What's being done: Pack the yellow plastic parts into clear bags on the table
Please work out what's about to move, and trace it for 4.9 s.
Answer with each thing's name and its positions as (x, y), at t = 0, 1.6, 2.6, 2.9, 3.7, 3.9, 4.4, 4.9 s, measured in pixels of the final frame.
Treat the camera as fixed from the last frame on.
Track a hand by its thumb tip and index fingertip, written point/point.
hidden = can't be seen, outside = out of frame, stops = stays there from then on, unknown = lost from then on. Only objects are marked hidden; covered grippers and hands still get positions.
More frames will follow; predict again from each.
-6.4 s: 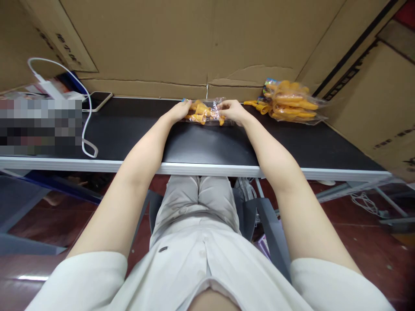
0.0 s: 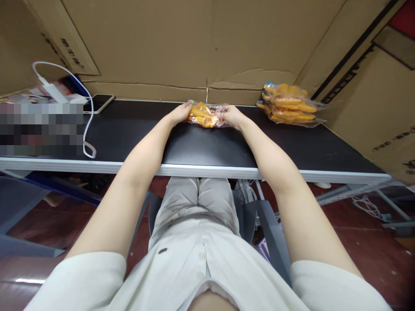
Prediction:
clear plastic bag with colorful header: (206, 115) (205, 118) (205, 120) (205, 121) (208, 125) (206, 126) (206, 129) (204, 129)
bunch of yellow plastic parts: (203, 115) (205, 119) (205, 122) (205, 122) (208, 126) (206, 128) (205, 132) (204, 132)
left hand: (196, 102)/(198, 103) (194, 107)/(196, 111) (191, 110)/(193, 113) (190, 108)/(192, 109) (192, 115)/(188, 103) (192, 112)/(190, 104) (191, 112)/(191, 110) unknown
right hand: (213, 118)/(214, 113) (229, 104)/(227, 107) (226, 113)/(226, 115) (225, 114)/(225, 113) (224, 111)/(226, 108) (224, 112)/(223, 110) (219, 114)/(221, 110) (220, 113)/(219, 112)

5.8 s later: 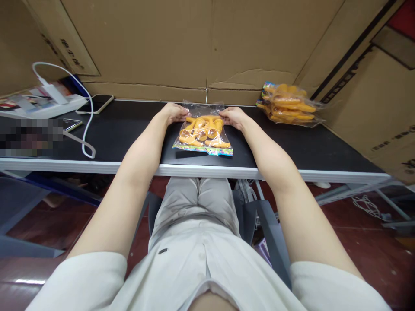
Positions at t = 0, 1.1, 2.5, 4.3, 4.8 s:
clear plastic bag with colorful header: (204, 130) (205, 129) (206, 128) (207, 115) (298, 71)
bunch of yellow plastic parts: (203, 132) (204, 128) (205, 128) (209, 115) (293, 70)
left hand: (187, 114)/(188, 112) (187, 113)/(188, 108) (192, 116)/(193, 107) (184, 110)/(183, 96) (184, 110)/(184, 100)
right hand: (220, 114)/(221, 113) (226, 114)/(224, 110) (224, 112)/(224, 116) (216, 102)/(217, 102) (297, 86)/(299, 79)

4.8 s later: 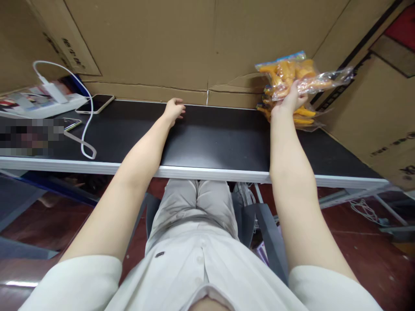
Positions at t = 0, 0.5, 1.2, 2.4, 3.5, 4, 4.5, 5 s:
clear plastic bag with colorful header: (298, 76) (302, 92) (294, 92) stops
bunch of yellow plastic parts: (293, 75) (296, 91) (290, 93) stops
left hand: (184, 111)/(185, 101) (184, 111)/(186, 102) (185, 113)/(187, 103) (123, 115)/(98, 95) (107, 110)/(79, 96) (160, 95)/(164, 93) (182, 120)/(186, 116) (182, 120)/(187, 118)
right hand: (297, 91)/(298, 84) (286, 92)/(293, 79) (293, 100)/(317, 73) unknown

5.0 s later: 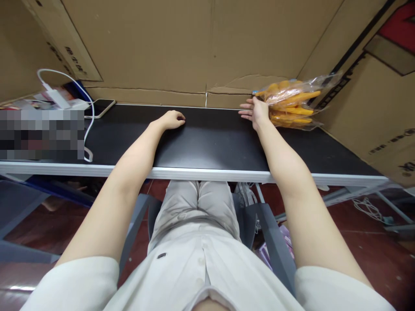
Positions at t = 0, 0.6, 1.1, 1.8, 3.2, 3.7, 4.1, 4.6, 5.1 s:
clear plastic bag with colorful header: (292, 92) (292, 92) (289, 93) (288, 78) (207, 112) (204, 112) (203, 112) (207, 108) (206, 105)
bunch of yellow plastic parts: (289, 93) (289, 93) (287, 94) (281, 85) (207, 112) (203, 112) (203, 112) (207, 110) (205, 108)
left hand: (181, 123)/(186, 121) (182, 123)/(186, 121) (182, 124)/(187, 121) (182, 124)/(187, 121) (191, 114)/(195, 115) (197, 117)/(199, 112) (185, 116)/(191, 117) (192, 102)/(193, 106) (194, 100)/(196, 99)
right hand: (251, 92)/(243, 100) (267, 89)/(252, 98) (269, 94)/(252, 100) (259, 64)/(245, 73) (208, 123)/(208, 100) (213, 114)/(202, 111) (213, 114)/(205, 109) (219, 109)/(212, 104) (209, 102)/(211, 100)

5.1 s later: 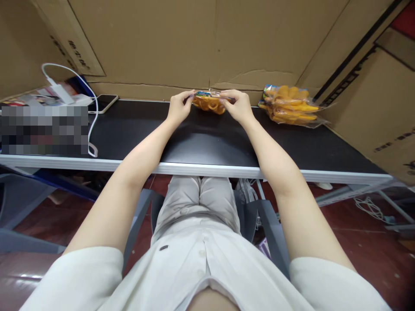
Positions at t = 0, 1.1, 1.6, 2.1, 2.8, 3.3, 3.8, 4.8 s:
clear plastic bag with colorful header: (209, 101) (210, 101) (212, 98) (209, 100) (214, 96) (193, 57) (186, 69) (205, 90)
bunch of yellow plastic parts: (209, 104) (209, 105) (212, 101) (213, 104) (219, 106) stops
left hand: (198, 96)/(200, 94) (196, 95)/(194, 103) (203, 87)/(198, 95) (198, 101)/(198, 100) (202, 114)/(205, 93) (195, 93)/(182, 63) (192, 88)/(193, 79) (189, 95)/(185, 92)
right hand: (213, 97)/(215, 96) (213, 105)/(216, 97) (222, 89)/(222, 95) (222, 87)/(227, 97) (229, 84)/(227, 88) (221, 96)/(221, 96) (217, 112)/(218, 116) (225, 89)/(223, 100)

